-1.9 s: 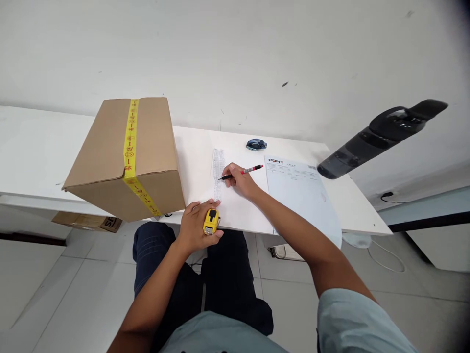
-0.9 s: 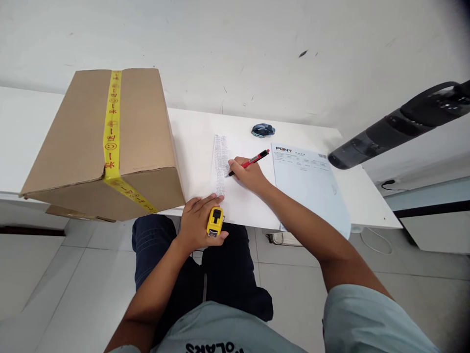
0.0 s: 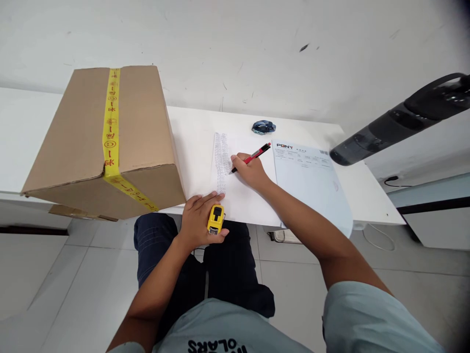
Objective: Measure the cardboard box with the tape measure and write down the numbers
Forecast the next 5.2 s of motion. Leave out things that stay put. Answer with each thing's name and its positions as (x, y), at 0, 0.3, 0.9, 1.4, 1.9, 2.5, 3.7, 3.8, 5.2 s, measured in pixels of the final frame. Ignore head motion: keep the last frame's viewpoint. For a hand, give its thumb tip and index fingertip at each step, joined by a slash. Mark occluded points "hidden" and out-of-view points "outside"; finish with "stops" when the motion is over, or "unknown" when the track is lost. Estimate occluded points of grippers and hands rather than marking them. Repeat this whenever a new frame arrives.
cardboard box with yellow tape: (112, 141) (112, 141) (112, 141) (112, 141) (112, 141) (112, 141) (112, 141) (112, 141) (114, 161)
yellow tape measure: (215, 219) (215, 220) (214, 219) (214, 221) (184, 292) (256, 164) (197, 151) (196, 152) (228, 247)
red and black pen: (250, 158) (252, 157) (251, 158) (231, 166) (227, 169) stops
left hand: (230, 232)/(223, 202) (230, 232)/(223, 201) (228, 231)/(223, 202) (224, 233)/(220, 212) (200, 341)/(169, 259) outside (3, 204)/(32, 179) outside/(29, 173) outside/(54, 142)
right hand: (231, 158)/(240, 170) (232, 158)/(239, 170) (234, 155)/(243, 169) (236, 162)/(232, 155) (194, 300)/(191, 249) (289, 146)/(288, 104) (210, 158)/(200, 127) (210, 160)/(200, 130) (230, 267)/(232, 239)

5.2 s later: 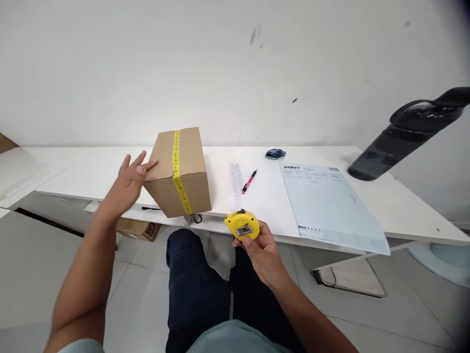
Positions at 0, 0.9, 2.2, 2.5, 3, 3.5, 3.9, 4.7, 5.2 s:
cardboard box with yellow tape: (178, 171) (170, 181) (170, 181) (170, 181) (170, 181) (177, 177) (175, 180) (174, 180) (160, 139)
yellow tape measure: (243, 226) (247, 185) (235, 163) (248, 180) (242, 235) (234, 244) (221, 252) (220, 255) (222, 259)
left hand: (146, 170)/(156, 162) (217, 205)/(231, 193) (113, 177)/(116, 175) (110, 208)/(110, 202) (225, 248)/(228, 245) (211, 201)/(202, 163) (197, 200)/(194, 170) (194, 198)/(194, 172) (116, 128)/(118, 151)
right hand: (244, 236)/(247, 223) (252, 192)/(247, 173) (239, 170)/(242, 146) (259, 187)/(255, 169) (249, 240)/(243, 224) (243, 249)/(235, 244) (230, 256)/(222, 249) (227, 265)/(220, 251) (228, 268)/(222, 255)

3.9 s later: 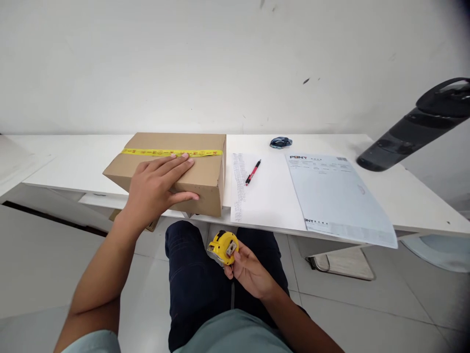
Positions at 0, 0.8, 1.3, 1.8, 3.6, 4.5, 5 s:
cardboard box with yellow tape: (173, 173) (171, 173) (152, 123) hidden (171, 143) stops
yellow tape measure: (223, 248) (223, 252) (225, 255) (234, 249) (143, 154) (165, 139) (239, 277)
left hand: (198, 195)/(194, 161) (194, 192)/(194, 163) (95, 108)/(102, 138) unknown
right hand: (234, 253)/(224, 245) (231, 263)/(222, 247) (231, 266)/(224, 251) (240, 259)/(231, 242) unknown

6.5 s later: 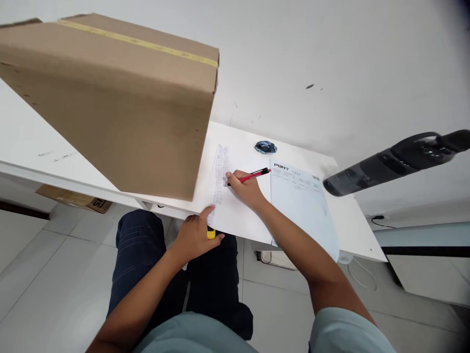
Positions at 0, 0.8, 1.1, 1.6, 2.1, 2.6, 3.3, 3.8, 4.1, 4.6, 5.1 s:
yellow tape measure: (210, 231) (209, 233) (209, 232) (209, 232) (208, 232) (205, 234) (170, 258) (191, 267) (177, 226) (280, 73) (258, 60)
red and black pen: (250, 176) (249, 178) (249, 177) (250, 177) (250, 175) (251, 180) (228, 186) stops
left hand: (219, 237)/(212, 208) (217, 235)/(212, 208) (217, 235)/(212, 208) (217, 235)/(212, 208) (216, 235)/(212, 207) (214, 241)/(210, 208) (169, 275)/(165, 229) (165, 282)/(170, 246) (100, 237)/(92, 234) outside outside/(12, 39)
right hand: (225, 173)/(236, 187) (226, 176)/(234, 188) (226, 175)/(236, 187) (226, 174)/(241, 187) (228, 175)/(242, 186) (230, 173)/(237, 185) (204, 237)/(192, 229) (189, 302)/(185, 240) (190, 256)/(183, 176) (319, 42)/(304, 36) (295, 35)/(286, 22)

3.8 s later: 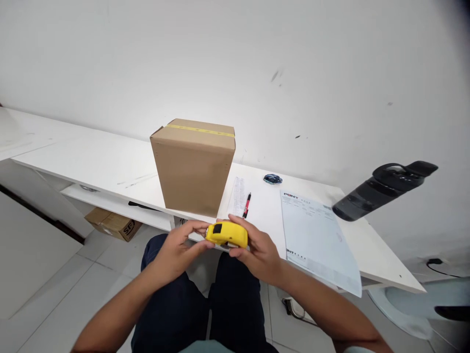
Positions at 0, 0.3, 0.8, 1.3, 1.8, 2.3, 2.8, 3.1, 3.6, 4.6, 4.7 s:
yellow tape measure: (227, 234) (225, 198) (266, 138) (256, 135) (267, 186) (284, 124) (233, 111) (235, 113) (239, 112) (256, 255) (244, 267)
left hand: (211, 244)/(212, 227) (190, 203)/(188, 201) (142, 135)/(148, 131) (160, 137)/(164, 132) (178, 216)/(183, 227) (235, 170)/(216, 174) (228, 158)/(216, 159) (229, 155)/(220, 152) (218, 144)/(211, 147) (215, 268)/(214, 277) (225, 284)/(226, 294)
right hand: (227, 253)/(225, 213) (234, 200)/(226, 179) (280, 128)/(277, 123) (269, 128)/(267, 120) (284, 166)/(270, 169) (261, 142)/(289, 113) (224, 116)/(230, 103) (227, 119)/(233, 104) (231, 115)/(234, 103) (255, 244)/(247, 240) (248, 255)/(238, 251)

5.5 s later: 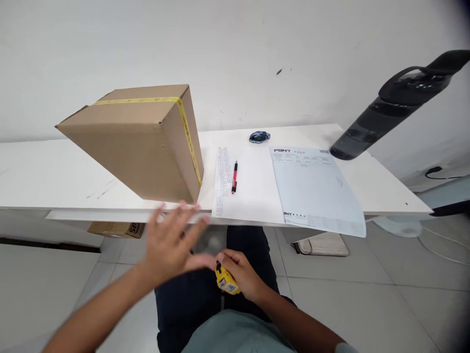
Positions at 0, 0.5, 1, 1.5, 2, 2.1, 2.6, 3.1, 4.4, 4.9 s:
cardboard box with yellow tape: (143, 143) (146, 137) (94, 137) (123, 171) (117, 182) stops
yellow tape measure: (227, 278) (213, 284) (208, 293) (200, 281) (205, 266) (211, 268) (229, 220) (239, 157) (192, 158) (201, 168)
left hand: (215, 253)/(210, 215) (171, 144)/(146, 91) (56, 135)/(5, 116) (82, 196)/(69, 198) (194, 288)/(185, 254) (197, 291)/(194, 263) (75, 205)/(81, 197) (69, 167)/(71, 160) (120, 173)/(114, 159) (81, 185)/(78, 178)
right hand: (216, 254)/(214, 270) (204, 259)/(203, 274) (206, 279)/(199, 272) (199, 268)/(194, 260) (204, 274)/(202, 230) (205, 281)/(202, 229) (225, 232)/(236, 200) (228, 180)/(253, 150) (186, 173)/(190, 153) (202, 185)/(211, 159)

